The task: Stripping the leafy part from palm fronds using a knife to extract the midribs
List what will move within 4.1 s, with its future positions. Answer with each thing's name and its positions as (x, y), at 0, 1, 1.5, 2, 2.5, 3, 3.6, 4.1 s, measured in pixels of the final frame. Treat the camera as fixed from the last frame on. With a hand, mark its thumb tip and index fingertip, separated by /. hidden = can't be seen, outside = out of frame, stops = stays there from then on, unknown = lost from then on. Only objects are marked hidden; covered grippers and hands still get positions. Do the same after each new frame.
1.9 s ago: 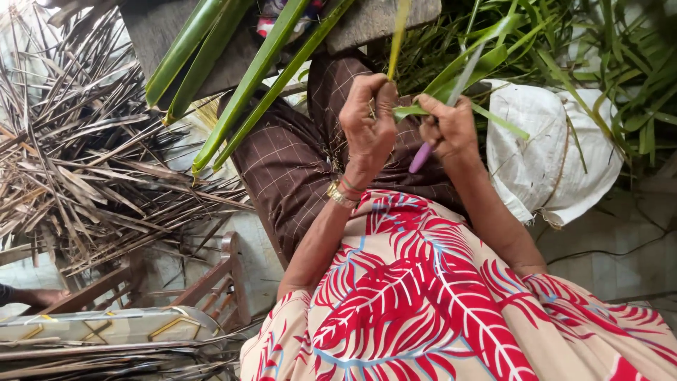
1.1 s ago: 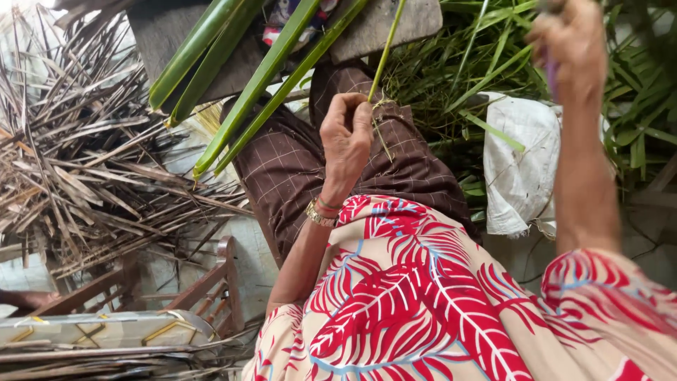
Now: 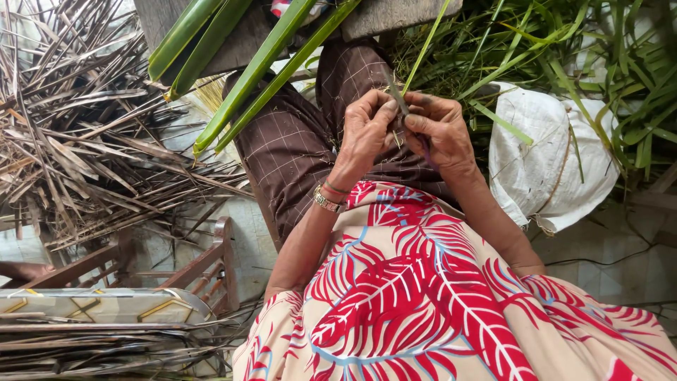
purple-handled knife: (408, 119) (463, 67) (435, 89) (455, 75) (504, 66) (419, 87) (462, 88) (397, 120)
palm leaflet midrib: (423, 51) (410, 79) (395, 91) (349, 114) (258, 80) (332, 80) (411, 76) (412, 73)
left hand: (392, 103)/(398, 108) (324, 164)/(326, 169) (377, 113)/(378, 116) (306, 153)/(305, 153) (194, 158)/(191, 159) (336, 84)/(331, 81) (358, 118)/(366, 117) (386, 101)/(391, 104)
right hand: (406, 118)/(405, 94) (467, 33)/(467, 20) (435, 63)/(434, 45) (461, 36)/(459, 24) (532, 22)/(528, 13) (422, 94)/(421, 61) (455, 57)/(455, 37) (397, 125)/(392, 91)

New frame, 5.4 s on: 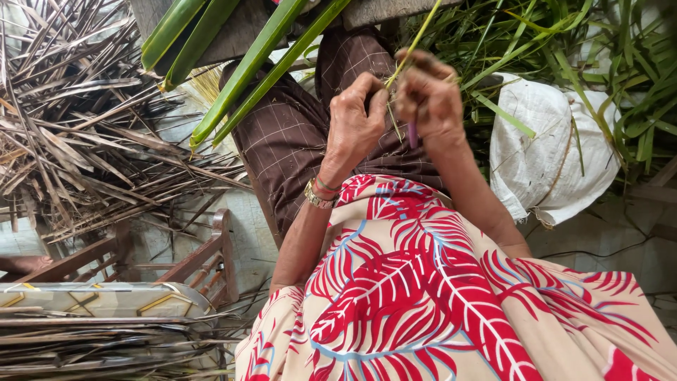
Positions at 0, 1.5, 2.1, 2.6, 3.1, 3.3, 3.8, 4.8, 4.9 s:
purple-handled knife: (410, 101) (437, 78) (506, 49) (517, 67) (483, 69) (500, 66) (430, 93) (450, 81) (452, 78)
palm leaflet midrib: (397, 74) (363, 115) (233, 140) (341, 92) (392, 102) (382, 105) (405, 100) (402, 106) (403, 106)
left hand: (383, 96)/(383, 99) (362, 118)/(360, 121) (220, 170)/(222, 169) (338, 100)/(339, 95) (371, 121)/(373, 118) (351, 130)/(353, 130) (389, 116)/(390, 118) (366, 137)/(369, 141) (361, 140)/(364, 146)
right hand: (411, 68)/(405, 51) (444, 44)/(436, 30) (529, 0)/(526, 4) (503, 75)/(513, 48) (486, 28)/(482, 20) (503, 20)/(500, 14) (423, 89)/(421, 80) (449, 71)/(443, 61) (451, 69)/(445, 60)

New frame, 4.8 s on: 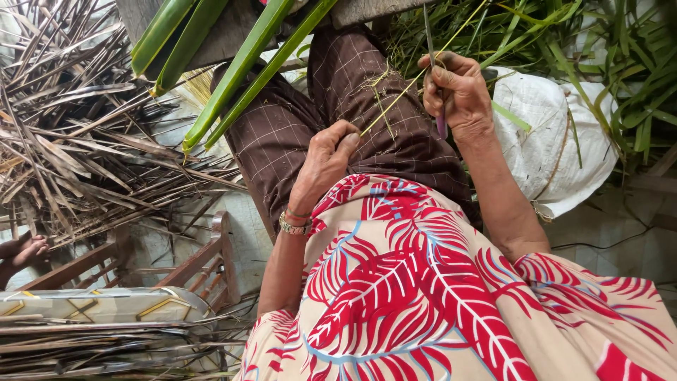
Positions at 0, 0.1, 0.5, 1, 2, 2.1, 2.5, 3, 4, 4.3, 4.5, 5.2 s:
purple-handled knife: (436, 79) (438, 77) (464, 59) (482, 49) (392, 102) (406, 92) (414, 94) (455, 71) (488, 55) (403, 115) (417, 99) (444, 61)
palm leaflet midrib: (389, 106) (390, 106) (392, 97) (390, 86) (288, 155) (306, 147) (347, 127) (327, 157) (350, 146) (366, 123) (361, 140) (350, 168)
left hand: (355, 138)/(358, 143) (351, 142)/(354, 148) (317, 161)/(320, 167) (300, 160)/(302, 157) (369, 108)/(363, 103) (393, 139)/(391, 128) (367, 113)/(367, 113) (355, 128)/(355, 128) (357, 135)/(361, 140) (376, 115)/(383, 122) (376, 123)/(380, 129) (378, 133)/(379, 137)
right hand: (435, 70)/(429, 60) (437, 68)/(430, 60) (468, 38)/(456, 31) (485, 21)/(478, 15) (392, 96)/(384, 78) (403, 87)/(393, 71) (407, 98)/(399, 77) (444, 54)/(437, 40) (481, 36)/(480, 28) (401, 110)/(394, 94) (413, 95)/(405, 84) (442, 42)/(436, 38)

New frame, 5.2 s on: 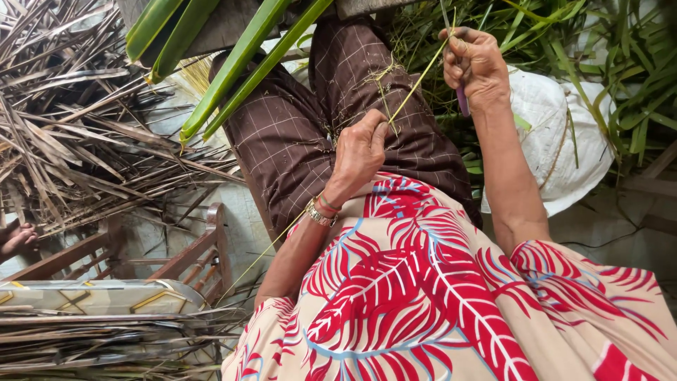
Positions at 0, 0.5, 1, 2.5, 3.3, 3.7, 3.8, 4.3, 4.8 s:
purple-handled knife: (454, 58) (402, 106) (426, 90) (472, 66) (440, 99) (464, 69) (463, 68) (417, 106) (455, 86)
palm leaflet midrib: (354, 164) (348, 150) (347, 157) (348, 172) (349, 163) (349, 170) (346, 171) (353, 151) (353, 164)
left hand: (385, 130)/(385, 133) (384, 109)/(385, 107) (388, 121)/(384, 124) (389, 134)/(385, 140) (391, 119)/(392, 122) (381, 138)/(382, 138) (383, 139)/(383, 141) (391, 116)/(392, 108) (393, 131)/(389, 132)
right hand: (453, 39)/(446, 34) (403, 100)/(401, 81) (424, 85)/(416, 79) (471, 49)/(462, 44) (432, 85)/(425, 76) (464, 48)/(454, 45) (472, 37)/(464, 37) (418, 103)/(406, 87) (455, 68)/(445, 66)

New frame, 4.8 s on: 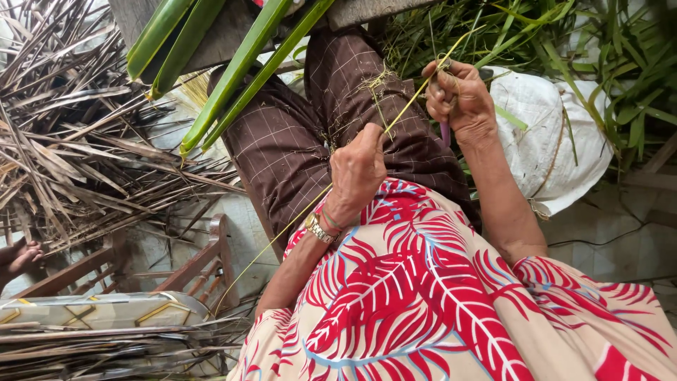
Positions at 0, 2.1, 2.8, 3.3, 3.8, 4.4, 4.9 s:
purple-handled knife: (440, 90) (489, 109) (477, 98) (428, 104) (378, 142) (364, 145) (358, 150)
narrow green palm leaflet: (268, 70) (268, 70) (288, 43) (316, 56) (337, 84) (336, 97) (335, 99)
left hand: (381, 137)/(377, 139) (211, 165)/(207, 159) (239, 110)/(235, 111) (278, 133)/(270, 131) (323, 143)/(314, 137) (316, 142)/(310, 138) (317, 137)/(312, 139)
right hand: (439, 73)/(429, 71) (477, 59)/(472, 59) (472, 96)/(474, 84) (428, 112)/(424, 99) (383, 154)/(372, 140) (367, 156)/(361, 144) (362, 159)/(352, 156)

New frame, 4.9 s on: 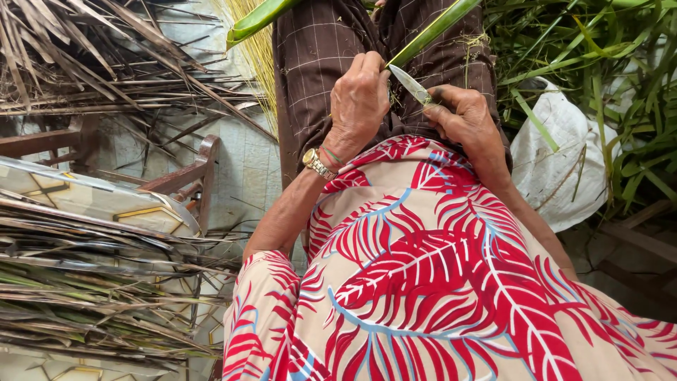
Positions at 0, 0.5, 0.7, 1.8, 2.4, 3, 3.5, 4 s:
purple-handled knife: (428, 102) (466, 59) (550, 25) (518, 71) (594, 45) (515, 78) (501, 80) (534, 73)
narrow green palm leaflet: (434, 32) (475, 23) (497, 31) (548, 7) outside (512, 3) (513, 17) (486, 52)
green leaf blade strip: hidden hidden hidden (546, 27) outside hidden hidden hidden
left hand: (384, 73)/(379, 73) (404, 95)/(398, 97) (398, 103)/(391, 103) (506, 51)/(505, 54) (532, 49)/(529, 39) (489, 51)/(490, 51) (488, 63)/(487, 66) (427, 101)/(424, 104)
right hand: (430, 112)/(419, 106) (470, 66)/(470, 55) (546, 25)/(551, 21) (509, 42)/(505, 45) outside (513, 80)/(516, 46) (507, 65)/(513, 42) (560, 34)/(559, 18)

